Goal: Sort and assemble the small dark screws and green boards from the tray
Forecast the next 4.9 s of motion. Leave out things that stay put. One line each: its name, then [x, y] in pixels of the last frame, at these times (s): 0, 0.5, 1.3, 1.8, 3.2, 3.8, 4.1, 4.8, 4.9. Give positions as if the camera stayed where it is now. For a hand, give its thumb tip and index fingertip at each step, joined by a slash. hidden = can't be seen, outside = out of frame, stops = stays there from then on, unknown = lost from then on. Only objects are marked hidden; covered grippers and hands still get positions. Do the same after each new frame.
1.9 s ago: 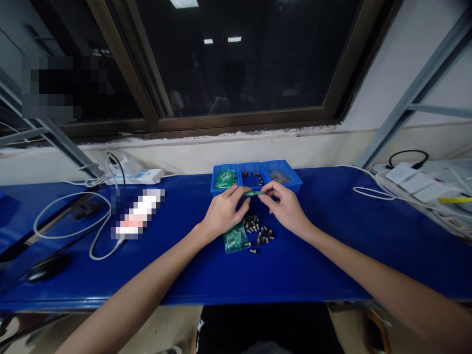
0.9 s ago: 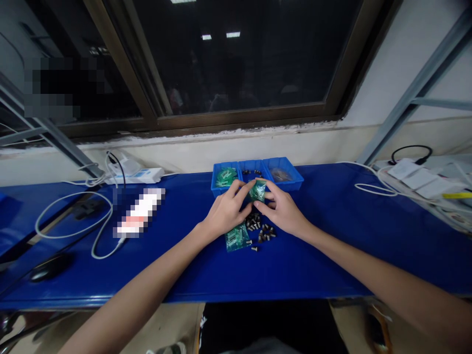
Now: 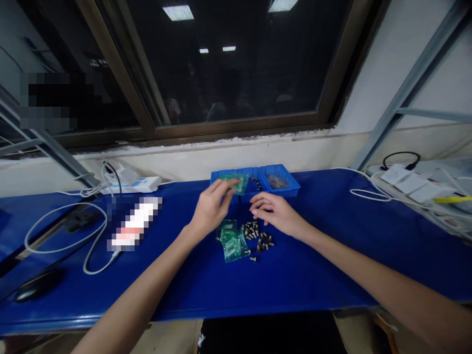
green circuit board in clear bag: [235, 183] [224, 184] stops
left hand: [234, 192]/[240, 184] [224, 190]/[225, 189] [241, 205]/[246, 203] [241, 205]/[246, 203] [247, 212]/[250, 210] [250, 212]/[250, 209] [252, 211]/[252, 209] [250, 211]/[249, 209] [251, 212]/[248, 211]
right hand: [253, 211]/[251, 206] [254, 217]/[252, 220] [256, 219]/[252, 223] [257, 218]/[252, 222] [256, 213]/[252, 209] stops

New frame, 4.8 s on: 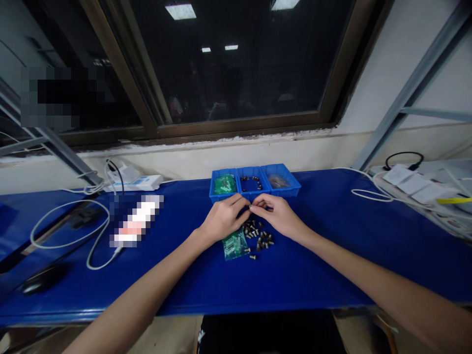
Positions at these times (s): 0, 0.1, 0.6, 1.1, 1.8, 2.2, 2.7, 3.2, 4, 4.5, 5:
small dark-headed screw: [250, 206] [250, 206] [253, 207] [251, 206] [252, 206] [255, 190] hidden hidden hidden hidden hidden
right hand: [251, 208]/[253, 209] [251, 206]/[253, 209] [255, 205]/[251, 208] [251, 209]/[255, 217] [254, 208]/[251, 208] [258, 192]/[256, 194] [261, 220]/[260, 219] [262, 224]/[260, 225] [257, 206]/[255, 214] [253, 210]/[258, 219] [252, 207]/[256, 210]

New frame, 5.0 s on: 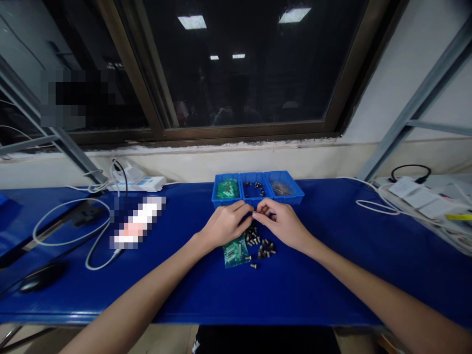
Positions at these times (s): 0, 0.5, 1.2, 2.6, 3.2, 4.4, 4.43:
right hand: [254, 214]/[259, 216] [259, 211]/[254, 213] [254, 215]/[259, 221] [257, 212]/[254, 218] [254, 215]/[257, 222] [264, 200]/[262, 195] [262, 205]/[260, 201]

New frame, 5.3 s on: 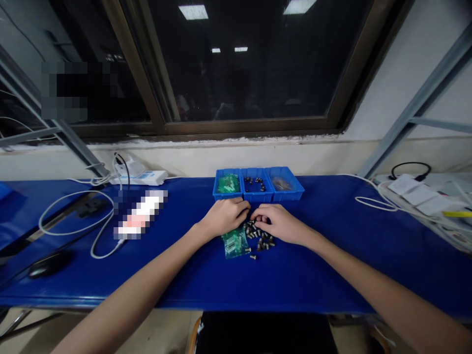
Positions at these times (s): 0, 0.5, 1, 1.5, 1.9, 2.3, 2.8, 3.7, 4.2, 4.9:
small dark-headed screw: hidden [256, 219] [258, 210] [254, 206] stops
left hand: [247, 211]/[248, 211] [248, 211]/[249, 211] [249, 212]/[250, 212] [252, 211]/[251, 210] [252, 208]/[250, 208] [252, 209]/[252, 208] [254, 209]/[257, 205] [254, 210]/[252, 208] [254, 208]/[251, 210] [251, 208]/[254, 204]
right hand: [256, 223]/[252, 224] [258, 219]/[256, 223] [259, 212]/[258, 211] [257, 210]/[253, 208] [257, 209]/[254, 209] [256, 208]/[251, 207] [257, 209]/[255, 214] [256, 206]/[257, 207] [257, 207]/[254, 207] [256, 207]/[259, 216]

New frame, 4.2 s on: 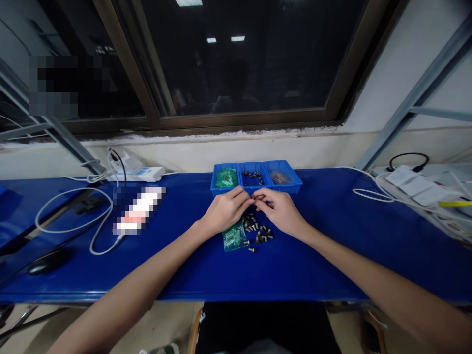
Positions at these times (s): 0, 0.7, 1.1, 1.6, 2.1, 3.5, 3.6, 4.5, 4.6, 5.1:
right hand: [255, 201]/[252, 201] [254, 200]/[257, 210] [254, 200]/[256, 202] [255, 203]/[252, 203] [267, 177]/[264, 170] [260, 211]/[254, 213] [259, 206]/[253, 209] [257, 205]/[251, 205] [255, 206]/[251, 205] [253, 201]/[255, 208]

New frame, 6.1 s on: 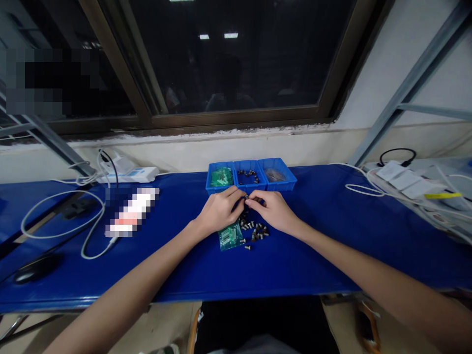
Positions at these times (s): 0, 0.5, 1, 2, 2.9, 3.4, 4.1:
right hand: [247, 200]/[249, 207] [248, 198]/[250, 203] [248, 201]/[250, 206] [249, 198]/[251, 205] [256, 175]/[254, 182] [249, 207]/[244, 205] [252, 208]/[249, 213]

